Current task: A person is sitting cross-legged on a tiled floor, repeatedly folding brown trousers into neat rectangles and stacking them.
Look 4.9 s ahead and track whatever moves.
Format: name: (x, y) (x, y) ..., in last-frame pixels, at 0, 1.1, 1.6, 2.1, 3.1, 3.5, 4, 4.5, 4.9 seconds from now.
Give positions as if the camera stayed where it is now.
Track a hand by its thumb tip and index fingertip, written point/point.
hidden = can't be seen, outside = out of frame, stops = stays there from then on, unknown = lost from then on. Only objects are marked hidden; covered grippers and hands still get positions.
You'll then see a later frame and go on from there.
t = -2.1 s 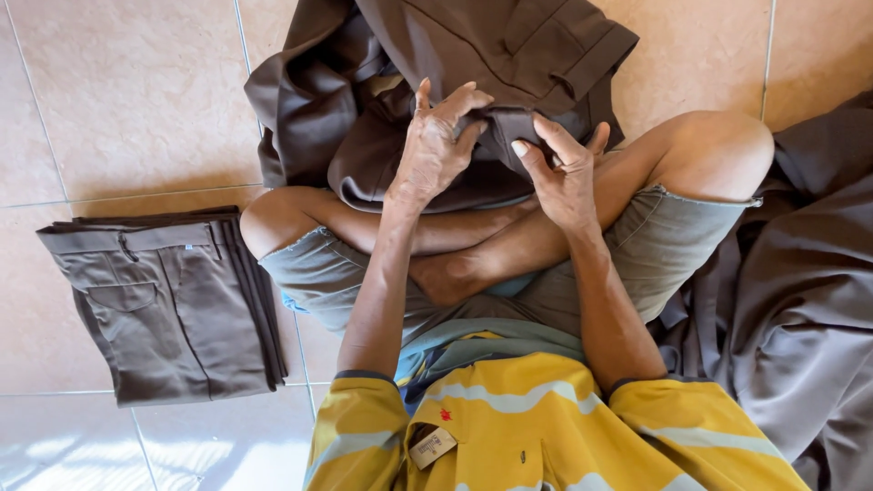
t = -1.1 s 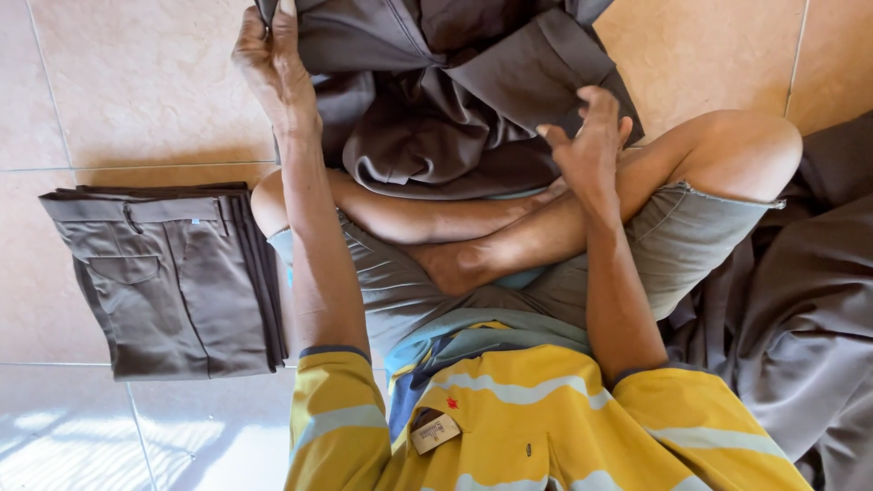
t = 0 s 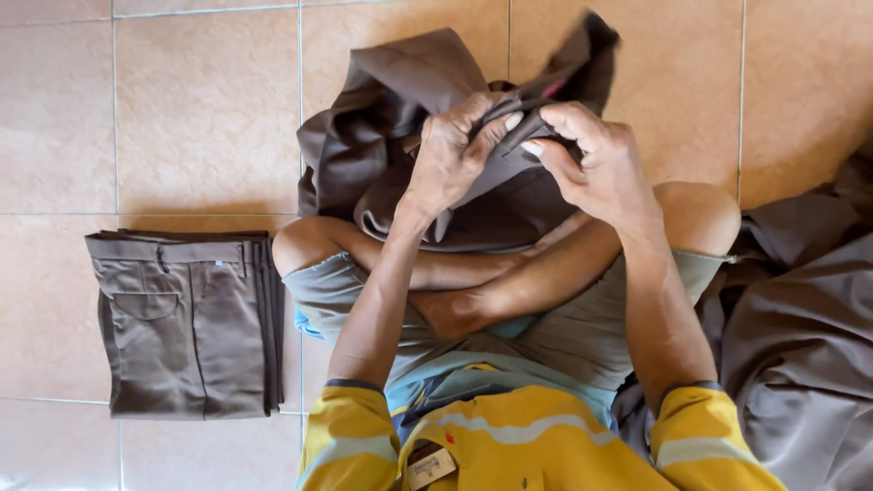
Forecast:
brown trousers: (443, 130) (473, 81) (460, 85) (461, 106) (473, 145) (480, 147) (456, 147) (443, 139) (458, 129)
left hand: (515, 116)/(520, 102) (395, 21)/(396, 24) (402, 32)/(385, 15) unknown
right hand: (523, 149)/(539, 127) (512, 170)/(502, 160) (386, 205)/(376, 186) (577, 150)/(575, 153) (569, 179)/(565, 176) (595, 181)/(578, 170) (597, 169)/(588, 168) (609, 154)/(590, 145) (594, 135)/(584, 132)

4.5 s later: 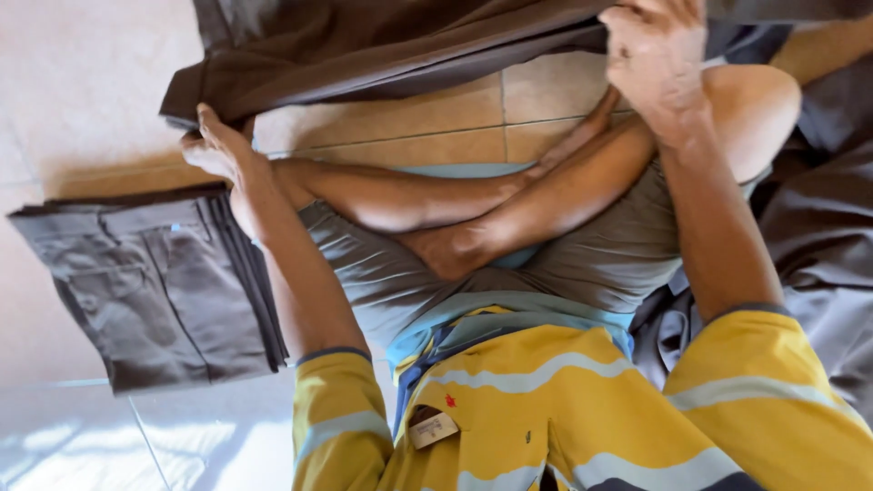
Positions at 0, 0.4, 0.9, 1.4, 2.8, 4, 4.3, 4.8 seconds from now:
brown trousers: (416, 41) (435, 27) outside (410, 18) (401, 38) (410, 14) (187, 40) (392, 12)
left hand: (202, 106)/(190, 123) (526, 57)/(495, 2) outside (240, 9)/outside (246, 115)/(249, 95) (182, 20)/(198, 28) outside (294, 96)/(288, 81)
right hand: (629, 40)/(606, 29) (613, 14)/(602, 11) (611, 1)/outside (561, 66)/(550, 47) (602, 16)/(595, 13) outside outside (593, 36)/(598, 8)

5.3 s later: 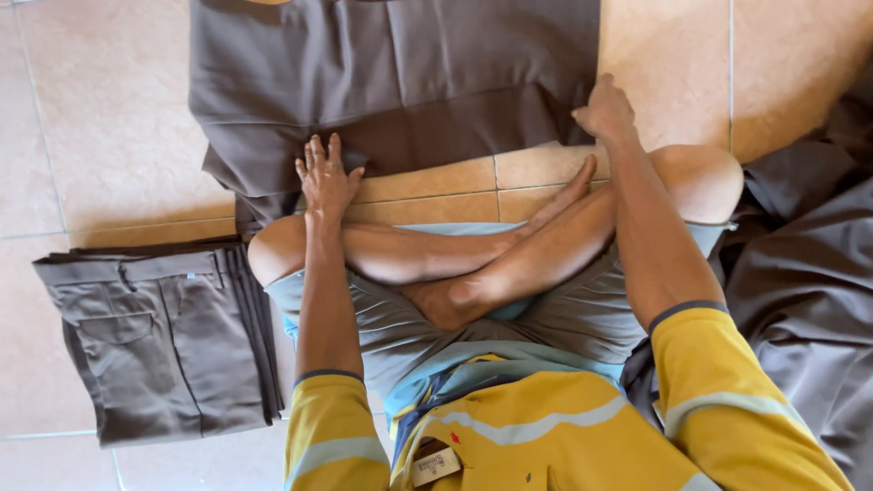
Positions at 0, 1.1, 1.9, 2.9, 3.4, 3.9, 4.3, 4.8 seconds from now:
brown trousers: (396, 82) (398, 114) (397, 114) (397, 105) (345, 113) (418, 92) (435, 106) (429, 113)
left hand: (361, 172)/(333, 136) (323, 143)/(313, 141) (313, 42)/(320, 29) (432, 170)/(382, 126) (441, 179)/(394, 140) (456, 195)/(451, 155) (470, 195)/(472, 171) (499, 169)/(500, 168)
right hand: (573, 108)/(602, 84) (605, 103)/(611, 100) (593, 104)/(610, 98) (594, 89)/(610, 91) (489, 67)/(495, 77) (599, 68)/(628, 50) (562, 100)/(588, 76) (582, 96)/(585, 87)

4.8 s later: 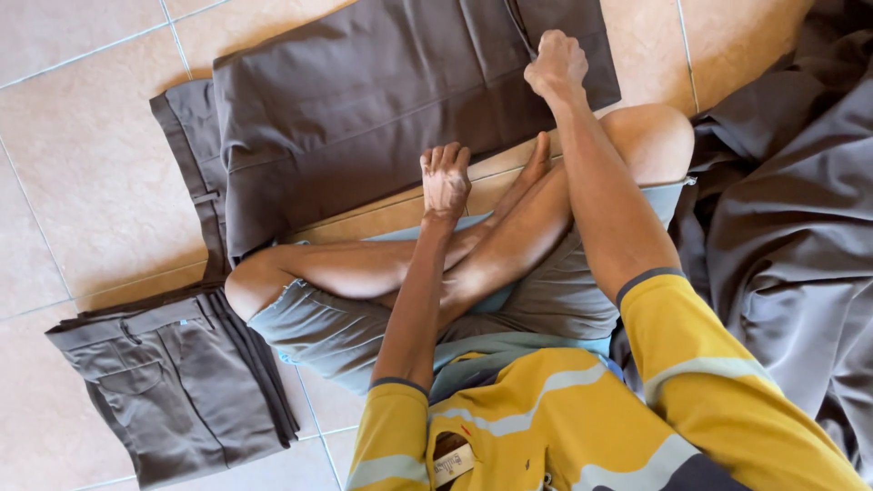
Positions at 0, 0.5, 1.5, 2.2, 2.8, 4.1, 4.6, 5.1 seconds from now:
brown trousers: (389, 116) (353, 112) (386, 113) (357, 113) (347, 111) (397, 109) (323, 124) (368, 103)
left hand: (465, 161)/(466, 160) (470, 178)/(476, 151) (361, 179)/(312, 170) (371, 101)/(374, 108) (343, 143)/(337, 148) (405, 151)/(386, 134) (425, 175)/(434, 165) (431, 169)/(446, 164)
right hand: (540, 67)/(542, 57) (439, 83)/(428, 78) (460, 127)/(470, 99) (423, 110)/(422, 100) (510, 59)/(527, 54) outside (247, 91)/(265, 84) (462, 97)/(478, 98)

